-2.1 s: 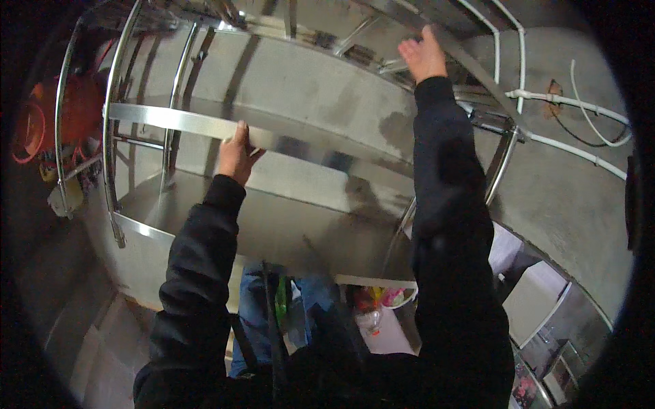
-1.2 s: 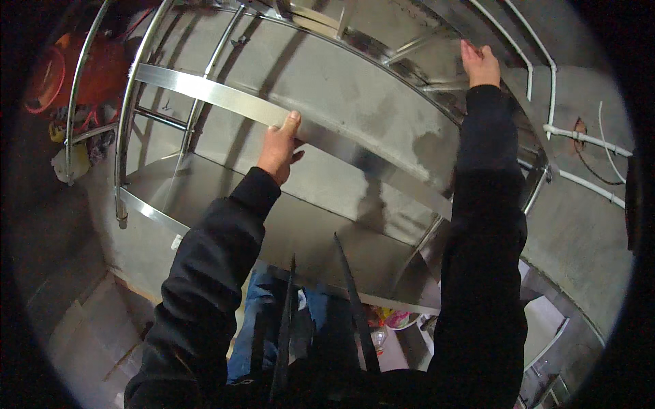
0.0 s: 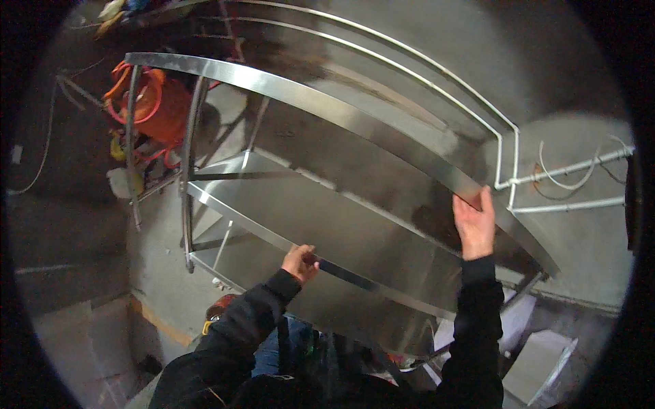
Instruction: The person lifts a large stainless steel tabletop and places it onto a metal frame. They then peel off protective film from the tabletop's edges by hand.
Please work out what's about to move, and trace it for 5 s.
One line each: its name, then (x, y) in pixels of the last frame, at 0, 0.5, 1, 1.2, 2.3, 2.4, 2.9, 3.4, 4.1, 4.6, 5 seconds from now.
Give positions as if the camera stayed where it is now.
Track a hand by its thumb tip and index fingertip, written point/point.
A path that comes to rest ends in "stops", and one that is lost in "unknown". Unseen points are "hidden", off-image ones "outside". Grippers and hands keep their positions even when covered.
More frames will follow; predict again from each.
three-tier stainless steel table: (333, 210) (300, 189) (353, 149) (363, 119) (353, 151) (361, 156) (391, 219) (364, 265) (311, 242) (245, 209) (210, 203)
left hand: (309, 247)/(306, 249) (301, 251)/(299, 254) (296, 251)/(297, 255) (296, 243)/(295, 247) (298, 242)/(299, 246) (297, 243)/(299, 246) (198, 240)/(217, 233) (166, 271)/(184, 263) (163, 279)/(179, 267) (177, 291)/(194, 291) (151, 270)/(170, 269)
right hand: (488, 190)/(479, 186) (523, 210)/(508, 205) (533, 246)/(511, 236) (533, 249)/(512, 237) (486, 285)/(473, 281) (474, 295)/(462, 292) (410, 336)/(395, 321) (362, 372)/(359, 357) (351, 292)/(372, 261) (329, 114)/(351, 105) (345, 107)/(362, 92)

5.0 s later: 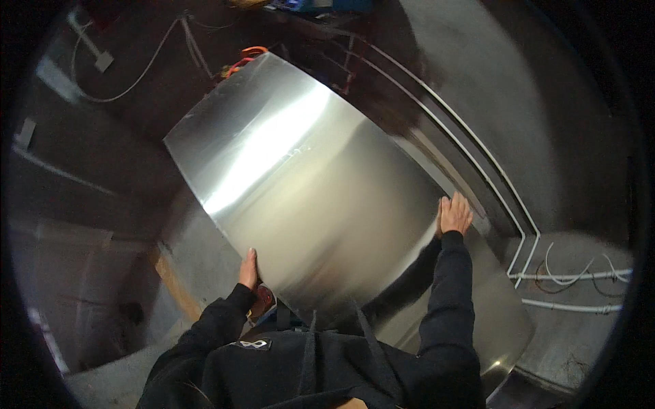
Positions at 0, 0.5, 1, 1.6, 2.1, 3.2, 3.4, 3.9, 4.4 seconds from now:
three-tier stainless steel table: (338, 225) (333, 222) (303, 177) (262, 140) (244, 131) (231, 194) (249, 233) (227, 201) (238, 232)
left hand: (250, 251)/(262, 255) (263, 247)/(269, 250) (220, 202)/(223, 212) (183, 135)/(186, 135) (206, 133)/(211, 142) (162, 209)/(164, 212) (172, 184)/(172, 187) (205, 143)/(207, 144) (214, 147)/(215, 146)
right hand: (447, 201)/(459, 194) (441, 220)/(453, 206) (433, 235)/(448, 232) (261, 187)/(272, 170) (174, 162)/(180, 161) (162, 238)/(173, 232) (165, 265)/(175, 264) (187, 225)/(191, 239) (184, 217)/(188, 230)

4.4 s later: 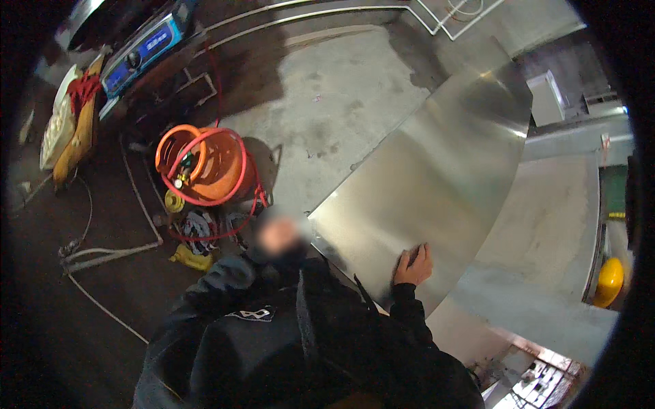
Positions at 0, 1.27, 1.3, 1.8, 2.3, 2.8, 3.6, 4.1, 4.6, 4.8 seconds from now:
three-tier stainless steel table: (440, 184) (447, 172) (447, 176) (453, 120) stops
left hand: (296, 231)/(291, 233) (370, 162)/(363, 172) (369, 164)/(361, 174) (366, 107)/(360, 114) (419, 55)/(416, 59) (448, 40)/(445, 43) (460, 70)/(461, 71) (462, 71)/(466, 71) (443, 79)/(447, 80) (444, 85)/(447, 85)
right hand: (406, 256)/(422, 248) (404, 233)/(418, 233) (409, 227)/(422, 228) (442, 125)/(457, 126) (444, 125)/(456, 130) (452, 65)/(462, 75) (446, 84)/(452, 87) (436, 107)/(438, 111) (418, 110)/(420, 111) (428, 105)/(431, 104)

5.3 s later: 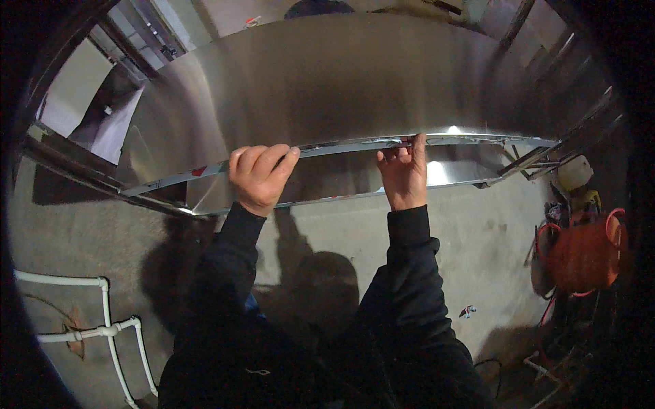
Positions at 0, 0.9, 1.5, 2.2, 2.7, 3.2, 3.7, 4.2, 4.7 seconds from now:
pale blue protective film strip: (327, 149) (312, 148) (292, 155) (301, 153) (301, 153) (303, 156) (310, 156) (312, 157) (316, 156)
left hand: (290, 163)/(295, 154) (290, 169)/(292, 163) (280, 173)/(274, 175) (291, 160)/(298, 162) (292, 160)/(294, 161) (293, 163)/(294, 165) (300, 162)/(300, 158) (299, 158)/(298, 152) (304, 162)/(302, 153)
right hand: (427, 137)/(409, 138) (322, 153)/(314, 167) (305, 161)/(307, 178) (314, 152)/(312, 165) (312, 160)/(311, 168) (310, 157)/(314, 165) (312, 159)/(315, 161) (314, 158)/(317, 157) (315, 159)/(317, 154)

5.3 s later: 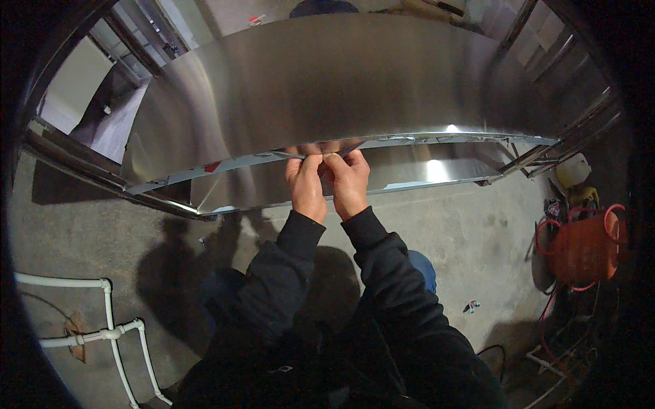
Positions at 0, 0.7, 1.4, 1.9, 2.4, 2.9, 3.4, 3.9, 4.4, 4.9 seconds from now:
left hand: (317, 157)/(316, 148) (319, 154)/(314, 140) (317, 157)/(317, 148) (307, 160)/(311, 158) (301, 163)/(308, 167) (270, 165)/(280, 151) (270, 165)/(275, 155) (274, 191)/(277, 185) (252, 170)/(265, 157) (248, 170)/(253, 160)

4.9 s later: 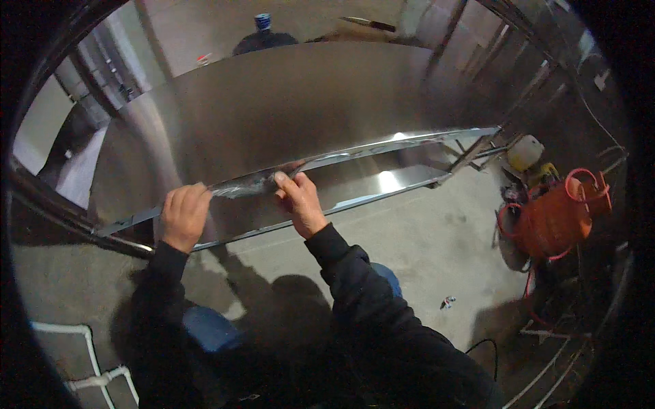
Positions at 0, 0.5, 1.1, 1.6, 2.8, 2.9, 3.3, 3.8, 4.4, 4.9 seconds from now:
pale blue protective film strip: (266, 182) (267, 185) (261, 185) (261, 184) (261, 184) (261, 181) (259, 185) (254, 185) stops
left hand: (203, 203)/(206, 194) (207, 210)/(208, 205) (175, 204)/(173, 196) (187, 208)/(192, 195) (194, 216)/(193, 209) (194, 216)/(190, 212) (180, 198)/(188, 206) (179, 203)/(187, 207) (168, 198)/(174, 204) (165, 210)/(174, 217)
right hand: (280, 175)/(282, 181) (309, 156)/(310, 167) (311, 154)/(314, 166) (313, 153)/(314, 165) (313, 155)/(312, 165) (312, 155)/(314, 165) (310, 155)/(312, 164) (316, 150)/(316, 171) (318, 153)/(319, 165) (319, 152)/(322, 169)

